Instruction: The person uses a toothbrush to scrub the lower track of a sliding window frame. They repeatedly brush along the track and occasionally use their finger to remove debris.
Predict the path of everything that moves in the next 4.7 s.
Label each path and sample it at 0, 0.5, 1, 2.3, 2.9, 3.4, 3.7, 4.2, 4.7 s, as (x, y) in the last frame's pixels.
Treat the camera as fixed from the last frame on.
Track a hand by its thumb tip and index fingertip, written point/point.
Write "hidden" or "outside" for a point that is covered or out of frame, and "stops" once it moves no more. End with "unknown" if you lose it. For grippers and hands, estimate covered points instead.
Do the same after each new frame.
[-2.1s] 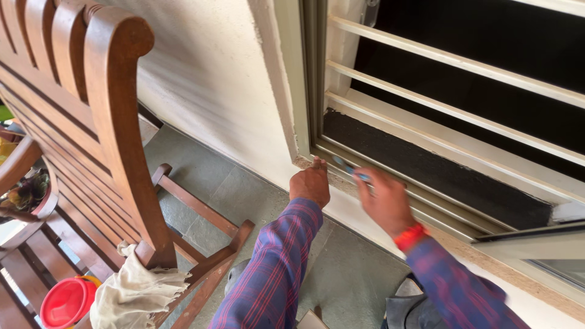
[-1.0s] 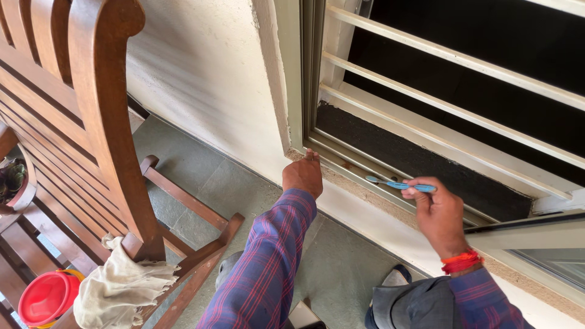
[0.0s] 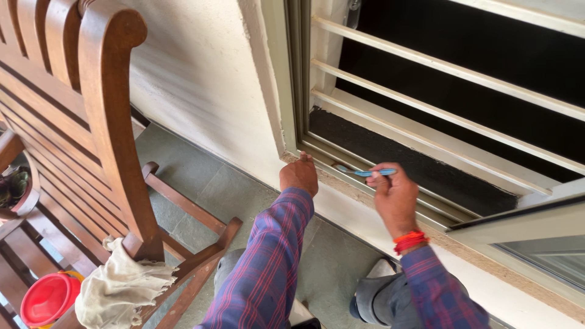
blue toothbrush: (365, 173) (348, 163) (356, 168) (375, 180) (366, 175) (364, 174) (363, 175) (360, 175) (324, 200)
left hand: (304, 176)/(306, 152) (303, 178)/(307, 154) (304, 178)/(305, 153) (329, 176)/(329, 162) (328, 178)/(330, 160) (328, 179)/(332, 162) (329, 176)/(335, 164) (328, 174)/(333, 164) (293, 206)/(294, 195)
right hand: (376, 173)/(375, 168) (358, 161)/(357, 158) (361, 172)/(361, 166) (388, 192)/(382, 183) (381, 188)/(373, 180) (381, 187)/(371, 178) (380, 191)/(371, 182) (374, 191)/(366, 181) (338, 212)/(330, 202)

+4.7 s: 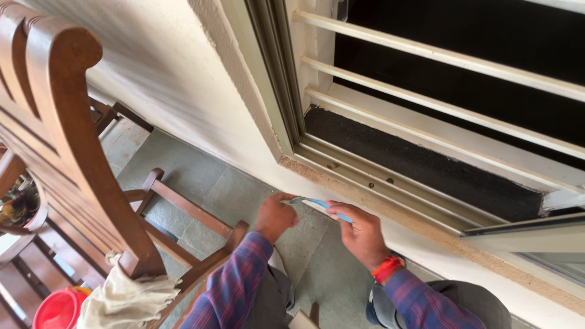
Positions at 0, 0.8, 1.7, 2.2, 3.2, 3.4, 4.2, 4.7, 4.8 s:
blue toothbrush: (324, 205) (321, 201) (333, 204) (411, 210) (380, 185) (371, 180) (354, 170) (383, 183) (383, 182)
left hand: (293, 210)/(295, 197) (300, 203)/(289, 192) (290, 196)/(302, 188) (307, 193)/(315, 166) (308, 191)/(311, 158) (307, 191)/(310, 159) (306, 194)/(309, 160) (319, 178)/(321, 152) (320, 177)/(323, 153)
right hand: (340, 217)/(331, 208) (331, 204)/(328, 198) (345, 201)/(344, 197) (423, 226)/(419, 218) (388, 190)/(388, 184) (383, 184)/(378, 177) (364, 172)/(363, 167) (400, 195)/(392, 187) (401, 196)/(391, 186)

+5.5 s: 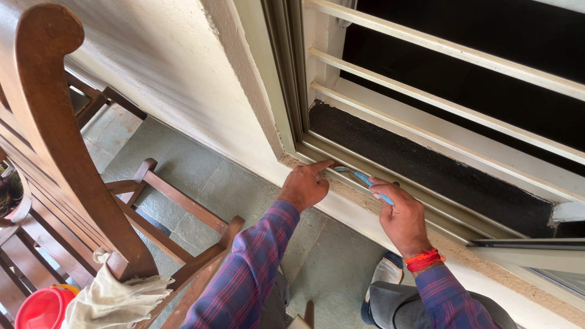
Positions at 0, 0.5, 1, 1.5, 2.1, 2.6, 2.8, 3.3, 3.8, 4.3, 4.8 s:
blue toothbrush: (366, 179) (357, 181) (312, 207) (306, 207) (342, 177) (321, 151) (337, 166) (336, 170) (386, 184) (375, 184) (362, 176)
left hand: (318, 181)/(329, 158) (322, 179)/(333, 164) (277, 210)/(280, 200) (274, 205)/(282, 195) (275, 198)/(281, 198) (286, 202)/(291, 193) (288, 202)/(293, 193) (290, 203)/(295, 192) (312, 187)/(313, 159) (320, 178)/(322, 153) (317, 177)/(328, 156)
right hand: (386, 199)/(373, 186) (376, 200)/(363, 188) (331, 219)/(318, 212) (322, 214)/(315, 210) (351, 186)/(350, 176) (323, 151)/(321, 148) (344, 165)/(340, 162) (348, 173)/(344, 170) (403, 192)/(396, 184) (395, 200)/(382, 189) (384, 193)/(369, 181)

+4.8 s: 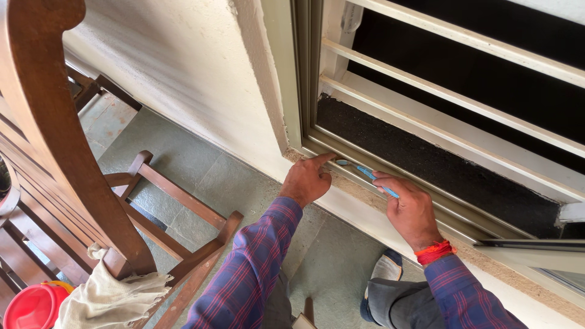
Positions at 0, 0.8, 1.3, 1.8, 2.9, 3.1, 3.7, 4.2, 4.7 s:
blue toothbrush: (368, 174) (336, 185) (313, 197) (367, 173) (325, 145) (340, 147) (323, 143) (328, 147) (329, 155)
left hand: (321, 174)/(332, 152) (298, 179)/(306, 166) (269, 203)/(279, 201) (294, 192)/(298, 173) (321, 202)/(322, 199) (320, 202)/(322, 198) (319, 201)/(322, 196) (320, 201)/(320, 199) (319, 201)/(319, 199)
right hand: (391, 192)/(376, 180) (354, 202)/(348, 197) (325, 208)/(319, 204) (374, 182)/(376, 174) (336, 144)/(330, 139) (354, 144)/(344, 143) (330, 144)/(328, 140) (338, 148)/(334, 143) (348, 168)/(338, 161)

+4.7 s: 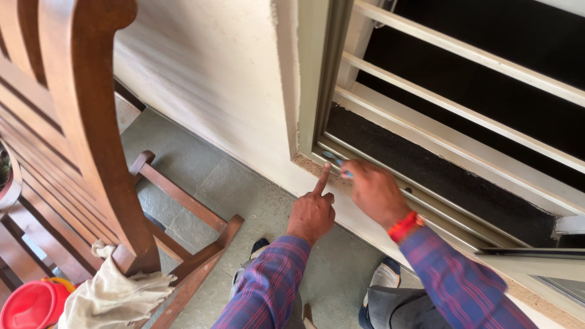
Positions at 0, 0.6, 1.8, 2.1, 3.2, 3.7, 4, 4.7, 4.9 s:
blue toothbrush: (339, 163) (346, 157) (379, 174) (423, 195) (373, 172) (403, 192) (399, 197) stops
left hand: (326, 207)/(326, 206) (331, 206)/(330, 204) (329, 205)/(328, 204) (330, 205)/(329, 204) (331, 205)/(330, 207) (331, 203)/(330, 203) (330, 188)/(332, 176) (335, 180)/(335, 160) (335, 180)/(335, 162)
right hand: (357, 176)/(348, 169) (354, 158)/(346, 154) (394, 176)/(386, 172) (440, 192)/(431, 189) (385, 172)/(383, 169) (417, 201)/(412, 196) (409, 208)/(406, 200) (412, 218)/(407, 201) (415, 216)/(410, 201)

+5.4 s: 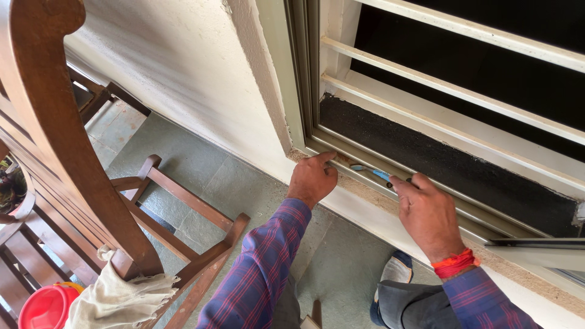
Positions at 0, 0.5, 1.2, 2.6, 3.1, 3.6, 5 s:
blue toothbrush: (383, 175) (366, 168) (348, 174) (347, 157) (352, 158) (356, 161) (366, 169)
left hand: (328, 168)/(333, 151) (327, 170)/(335, 151) (311, 176)/(317, 164) (309, 196)/(312, 184) (312, 197)/(317, 187) (311, 194)/(314, 182) (332, 172)/(335, 151)
right hand: (400, 193)/(391, 178) (381, 191)/(375, 174) (368, 196)/(360, 180) (354, 160)/(354, 155) (355, 152)/(363, 155) (360, 163)/(366, 164) (373, 191)/(372, 179)

